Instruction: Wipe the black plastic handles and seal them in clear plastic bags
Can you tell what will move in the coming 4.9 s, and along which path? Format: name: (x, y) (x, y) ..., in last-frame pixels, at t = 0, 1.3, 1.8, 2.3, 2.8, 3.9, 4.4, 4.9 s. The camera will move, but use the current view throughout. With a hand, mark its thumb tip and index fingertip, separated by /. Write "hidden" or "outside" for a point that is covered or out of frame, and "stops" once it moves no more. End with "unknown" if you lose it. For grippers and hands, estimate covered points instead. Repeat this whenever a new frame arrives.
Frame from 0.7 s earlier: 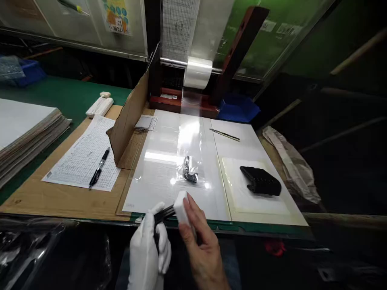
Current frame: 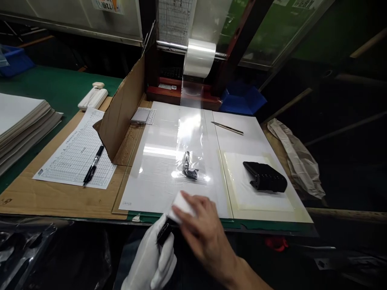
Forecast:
white sponge block: (181, 207) (162, 232) (154, 232) (154, 221) (160, 193) (141, 159) stops
black plastic handle: (165, 230) hidden hidden (145, 242) (144, 233) (338, 220) outside hidden
red air blow gun: (276, 243) (276, 243) (276, 243) (276, 243) (276, 243) (286, 243) (295, 243) (289, 243)
right hand: (187, 217)/(173, 205) (172, 242)/(155, 235) (166, 238)/(147, 230) (163, 231)/(146, 215) (155, 204)/(145, 191) (262, 220)/(261, 219) (271, 217)/(264, 212) (269, 219)/(262, 216)

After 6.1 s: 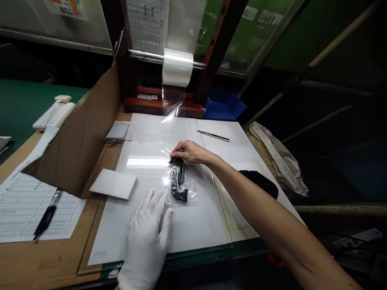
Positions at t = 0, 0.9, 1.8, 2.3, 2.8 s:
left hand: (170, 212)/(166, 192) (177, 143)/(171, 121) (170, 144)/(166, 126) (175, 143)/(173, 137) (180, 196)/(177, 201)
right hand: (170, 156)/(170, 158) (214, 131)/(214, 130) (195, 132)/(196, 131) (190, 137)/(188, 141) (202, 190)/(195, 191)

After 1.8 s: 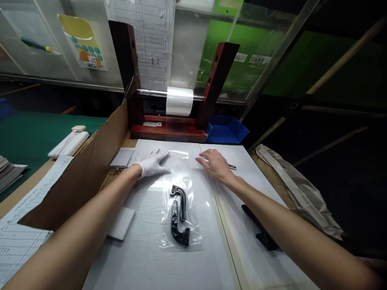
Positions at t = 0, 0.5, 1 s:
clear plastic film: (178, 197) (179, 200) (180, 218)
left hand: (171, 172)/(169, 151) (175, 173)/(174, 164) (178, 242)/(175, 246)
right hand: (197, 159)/(199, 157) (191, 169)/(189, 171) (204, 231)/(196, 233)

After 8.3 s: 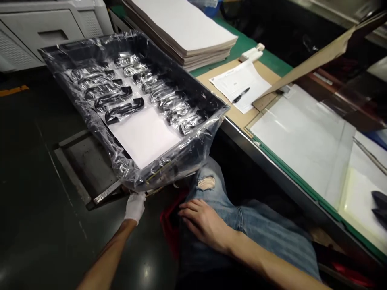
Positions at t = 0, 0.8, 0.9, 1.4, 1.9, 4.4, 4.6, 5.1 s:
left hand: (149, 199)/(146, 195) (141, 240)/(144, 243) (141, 240)/(144, 244) (140, 239)/(145, 243) (142, 239)/(146, 242) (145, 242)/(151, 247) stops
right hand: (185, 219)/(178, 216) (151, 224)/(149, 218) (150, 225)/(148, 220) (153, 227)/(151, 221) unknown

